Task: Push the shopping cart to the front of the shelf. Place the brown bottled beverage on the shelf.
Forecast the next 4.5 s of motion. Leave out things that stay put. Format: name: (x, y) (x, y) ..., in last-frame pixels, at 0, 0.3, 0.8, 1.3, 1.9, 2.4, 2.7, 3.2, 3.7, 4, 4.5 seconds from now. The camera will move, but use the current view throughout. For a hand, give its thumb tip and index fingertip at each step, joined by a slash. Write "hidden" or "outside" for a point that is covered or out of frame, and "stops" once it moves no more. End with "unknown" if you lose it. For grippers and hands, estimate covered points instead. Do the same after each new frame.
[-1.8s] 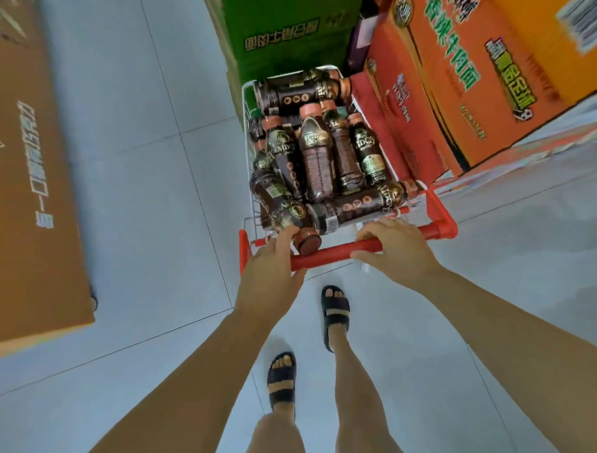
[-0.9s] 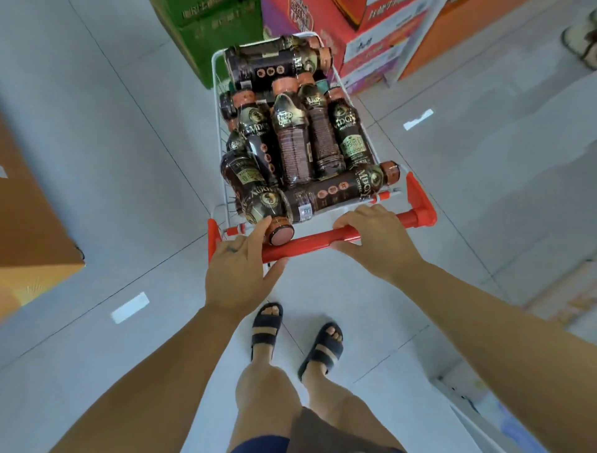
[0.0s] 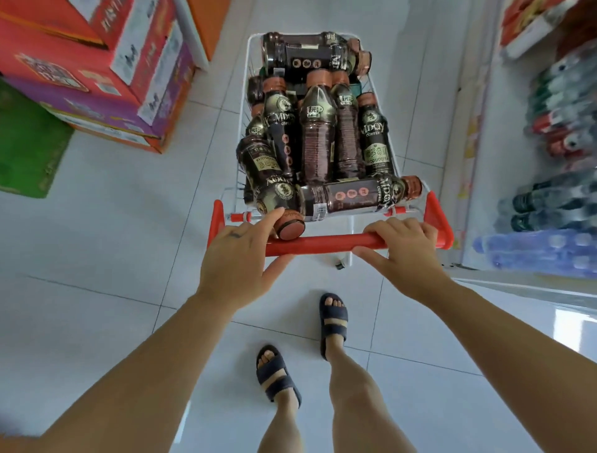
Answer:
shopping cart with red handle: (322, 154) (378, 98) (455, 13) outside outside outside outside outside stops
brown coffee bottle: (356, 195) (356, 195) (356, 195) (356, 195) (356, 195) (356, 195) (356, 195) (356, 195) outside outside outside
brown coffee bottle: (268, 182) (268, 182) (268, 182) (268, 182) (268, 182) (268, 182) (268, 182) outside outside outside outside
left hand: (295, 249)/(277, 207) (355, 160)/(344, 120) (436, 38)/outside outside outside outside outside outside outside outside outside
right hand: (357, 245)/(364, 235) (412, 165)/(415, 169) (484, 53)/(485, 59) outside outside outside outside outside outside outside outside

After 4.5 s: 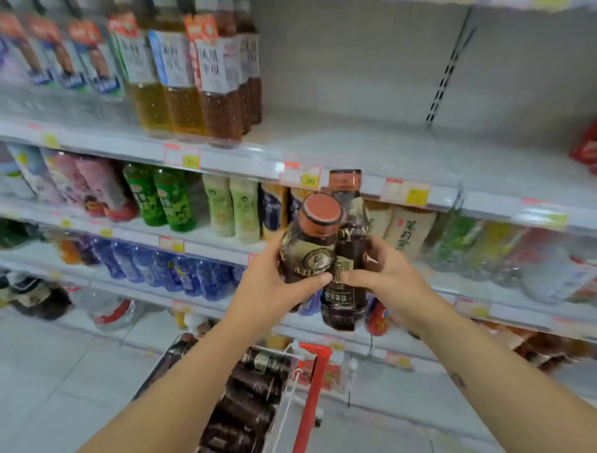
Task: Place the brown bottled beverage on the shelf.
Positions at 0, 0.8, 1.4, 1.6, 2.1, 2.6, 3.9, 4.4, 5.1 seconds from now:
brown coffee bottle: (345, 252) (544, 131) (486, 114) (467, 108) (472, 85) stops
brown coffee bottle: (308, 252) (495, 121) (476, 111) (468, 109) (474, 113) (539, 107) (494, 97) (504, 88) (504, 88)
left hand: (330, 277)/(314, 233) (485, 162)/(510, 93) (468, 147)/(477, 95) (459, 142)/(466, 92) (458, 148)/(475, 96) (554, 124)/(531, 95) (432, 157)/(415, 149) (428, 148)/(429, 139) (217, 392)/(224, 384)
right hand: (333, 278)/(339, 241) (537, 143)/(581, 92) (487, 112)/(500, 92) (466, 102)/(475, 90) (461, 130)/(461, 98) (504, 145)/(512, 115) (478, 122)/(500, 101) (466, 130)/(476, 112) (265, 386)/(266, 371)

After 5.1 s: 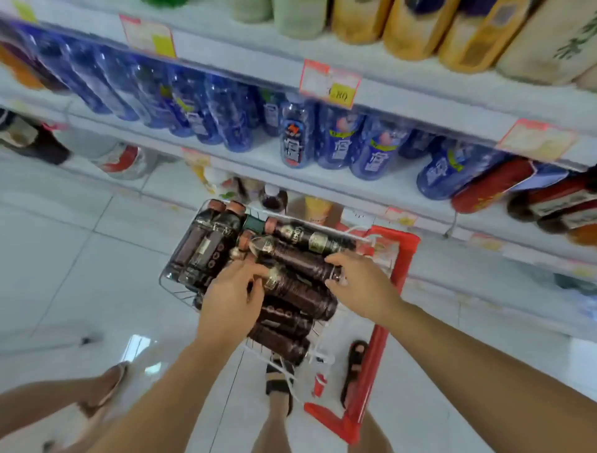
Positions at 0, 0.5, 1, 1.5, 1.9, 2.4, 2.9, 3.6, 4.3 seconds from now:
brown coffee bottle: (294, 288) (276, 279) (201, 279) (230, 271) hidden hidden hidden hidden hidden
brown coffee bottle: (294, 259) (294, 259) (279, 255) (298, 241) outside hidden hidden hidden hidden
left hand: (259, 280)/(268, 270) (256, 300)/(256, 282) (229, 281)/(217, 263) (254, 268)/(240, 249) unknown
right hand: (324, 277)/(323, 255) (278, 300)/(292, 267) (271, 273)/(278, 238) (298, 271)/(309, 233) outside unknown

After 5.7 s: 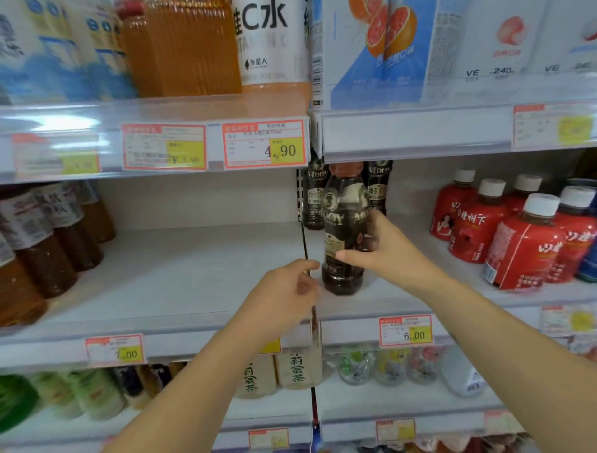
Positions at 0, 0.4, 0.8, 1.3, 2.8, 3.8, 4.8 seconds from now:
brown coffee bottle: (345, 229) (340, 222) (321, 205) (321, 206) hidden hidden (316, 203)
brown coffee bottle: hidden hidden hidden hidden outside outside (356, 222)
brown coffee bottle: hidden hidden hidden hidden outside outside (266, 246)
left hand: (317, 283)/(321, 259) (250, 281)/(248, 263) (249, 278)/(247, 260) (248, 280)/(248, 263) outside outside (289, 275)/(254, 239)
right hand: (333, 253)/(346, 212) (323, 259)/(343, 219) (313, 227)/(328, 202) (313, 228)/(332, 201) outside outside (349, 255)/(372, 218)

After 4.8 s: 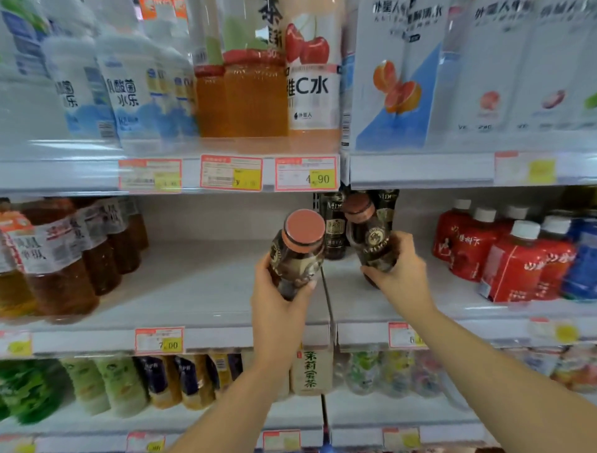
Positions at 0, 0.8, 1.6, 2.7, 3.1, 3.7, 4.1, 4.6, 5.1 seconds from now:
brown coffee bottle: (370, 238) (364, 227) hidden (364, 214) stops
brown coffee bottle: (298, 254) (286, 248) (356, 247) (391, 223) (392, 218) stops
left hand: (315, 279)/(287, 248) (309, 267)/(277, 240) (359, 287)/(347, 243) (330, 288)/(334, 282) (325, 295)/(330, 288) outside outside outside outside
right hand: (362, 267)/(383, 237) (350, 245)/(368, 229) (342, 269)/(347, 250) (380, 248)/(397, 227) (376, 254)/(388, 228) outside outside outside outside

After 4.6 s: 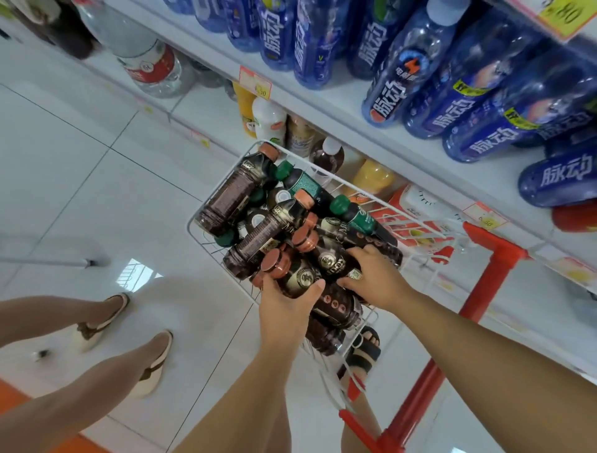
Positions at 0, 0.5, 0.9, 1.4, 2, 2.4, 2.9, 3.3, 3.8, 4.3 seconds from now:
brown coffee bottle: (311, 288) (475, 117) hidden hidden hidden hidden hidden hidden hidden hidden
right hand: (335, 277)/(344, 243) outside unknown

